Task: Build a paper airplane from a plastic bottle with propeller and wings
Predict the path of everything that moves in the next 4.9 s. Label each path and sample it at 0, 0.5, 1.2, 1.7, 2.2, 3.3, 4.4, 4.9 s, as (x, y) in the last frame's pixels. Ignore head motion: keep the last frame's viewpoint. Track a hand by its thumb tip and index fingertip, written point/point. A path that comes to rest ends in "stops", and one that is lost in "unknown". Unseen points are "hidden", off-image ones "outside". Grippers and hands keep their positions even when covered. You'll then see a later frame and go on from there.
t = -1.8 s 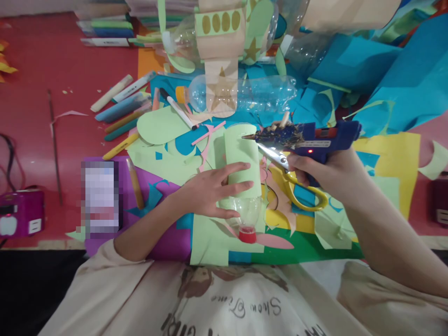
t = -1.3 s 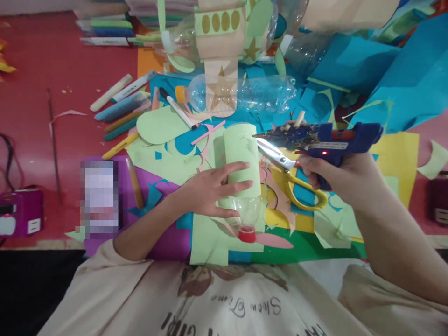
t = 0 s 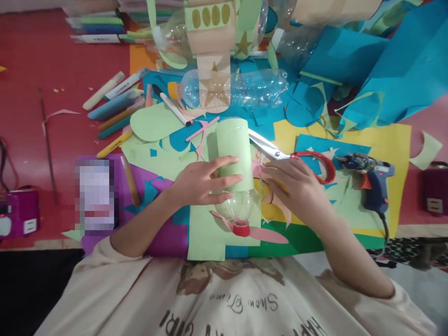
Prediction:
pink paper tail fin: (257, 169) (267, 164) (278, 115) (263, 115) (254, 119) (244, 121) (251, 128) (251, 128)
left hand: (233, 198)/(239, 179) (232, 198)/(242, 180) (235, 201)/(258, 178) (235, 200)/(256, 177) (234, 198)/(247, 179) (230, 198)/(241, 181) (236, 207)/(244, 185) (234, 207)/(244, 185)
right hand: (272, 177)/(263, 177) (272, 161)/(276, 165) (272, 111)/(278, 111) (266, 113)/(257, 120) (258, 122)/(258, 125) (255, 141)/(257, 109) (244, 160)/(260, 113) (243, 161)/(251, 127)

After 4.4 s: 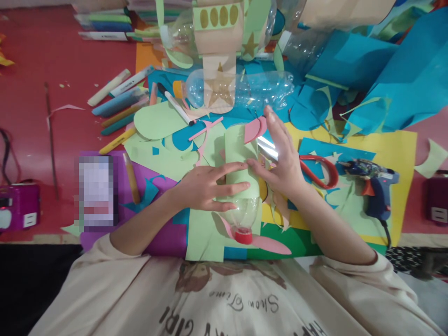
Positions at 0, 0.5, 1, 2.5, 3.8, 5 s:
pink paper tail fin: (255, 129) (256, 130) (252, 130) (241, 129) (247, 131) (247, 132)
left hand: (237, 209)/(246, 187) (235, 209)/(246, 187) (234, 180)/(244, 146) (231, 177)/(239, 134) (233, 182)/(234, 132) (236, 178)/(246, 139)
right hand: (246, 161)/(266, 114) (246, 163)/(255, 129) (247, 163)/(256, 130) (249, 157)/(239, 136) (248, 160)/(244, 140) (247, 160)/(241, 139)

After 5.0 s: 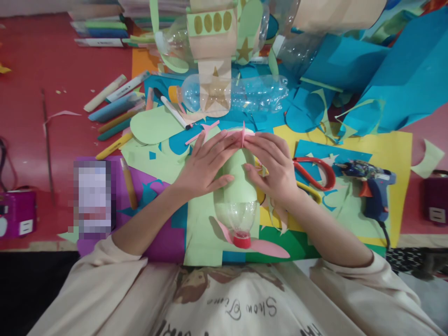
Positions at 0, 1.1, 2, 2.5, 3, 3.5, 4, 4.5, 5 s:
green-wrapped bottle with red cap and propeller: (238, 184) (238, 183) (237, 182) (237, 183) (249, 173) (235, 151) (241, 149) (236, 143) (227, 139)
pink paper tail fin: (242, 136) (242, 137) (242, 137) (246, 136) (259, 128) (197, 152) (197, 154) (187, 140) (175, 139)
left hand: (232, 182)/(242, 143) (235, 182)/(242, 139) (232, 185)/(233, 138) (234, 185)/(235, 137) (198, 158)/(202, 117) (199, 162)/(196, 147) (201, 155)/(198, 155) (190, 147)/(185, 135) (185, 144)/(179, 136)
right hand: (244, 165)/(237, 144) (243, 164)/(237, 142) (244, 165)/(254, 128) (245, 166)/(271, 124) (249, 195)/(267, 145) (251, 161)/(236, 141) (256, 165)/(270, 125) (299, 137)/(297, 130) (287, 139)/(294, 127)

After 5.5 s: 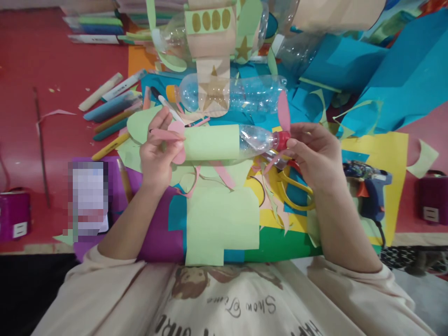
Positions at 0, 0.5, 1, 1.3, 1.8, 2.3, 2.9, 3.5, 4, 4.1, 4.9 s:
green-wrapped bottle with red cap and propeller: (225, 142) (225, 142) (225, 141) (225, 142) (226, 142) (224, 145) (217, 145) (220, 145) (219, 146) (222, 148) (238, 129)
pink paper tail fin: (173, 140) (172, 139) (172, 139) (172, 140) (172, 140) (171, 138) (167, 136) (171, 143) (171, 144) (175, 145) (213, 86)
narrow pink paper strip: (200, 122) (200, 122) (200, 122) (200, 122) (200, 122) (200, 122) (200, 122) (200, 122) (200, 122) (200, 122) (190, 136)
left hand: (185, 145)/(180, 140) (182, 144)/(180, 137) (183, 143)/(179, 137) (183, 145)/(180, 138) (180, 146)/(179, 142) (179, 146)/(180, 137) (172, 142)/(175, 133) (168, 143)/(174, 145) (171, 141)/(171, 148) (173, 142)/(172, 144) (181, 142)/(181, 142)
right hand: (283, 141)/(291, 132) (285, 139)/(291, 138) (287, 138)/(287, 132) (285, 138)/(286, 132) (285, 142)/(288, 133) (282, 143)/(282, 138) (273, 165)/(271, 148) (290, 145)/(288, 128) (256, 161)/(253, 136) (255, 162)/(252, 137) (257, 163)/(266, 136)

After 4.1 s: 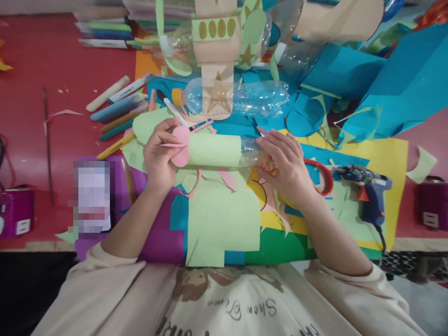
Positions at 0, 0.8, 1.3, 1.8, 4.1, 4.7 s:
blue hot glue gun: (367, 182) (367, 182) (367, 182) (367, 182) (414, 192) (272, 199)
green-wrapped bottle with red cap and propeller: (225, 150) (241, 132) (233, 147) (231, 144) (205, 126) (205, 126)
pink paper tail fin: (178, 146) (218, 90) (213, 100) (213, 98) (155, 119) (155, 119)
narrow pink paper strip: (203, 125) (194, 137) (143, 128) (205, 150) (220, 159) (226, 166)
left hand: (178, 143)/(177, 145) (184, 143)/(185, 144) (150, 141)/(159, 144) (213, 171)/(204, 157) (221, 169)/(222, 167) (220, 174)/(232, 165)
right hand: (257, 164)/(255, 140) (259, 165)/(268, 139) (251, 176)/(255, 153) (249, 175)/(253, 154) (371, 205)/(388, 211) (255, 211)/(256, 216)

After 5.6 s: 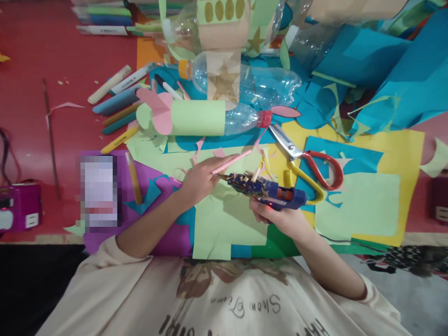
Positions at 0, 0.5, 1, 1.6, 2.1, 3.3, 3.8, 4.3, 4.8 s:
blue hot glue gun: (267, 191) (268, 191) (271, 191) (274, 189) (278, 187) (288, 183) (293, 181) (297, 179) (298, 183)
right hand: (247, 201)/(261, 217) (247, 202)/(261, 216) (249, 200)/(264, 214) (254, 201)/(265, 211) (258, 200)/(269, 214) (263, 194)/(273, 207) (268, 189)/(276, 202) (269, 184)/(276, 197) (271, 190)/(273, 196)

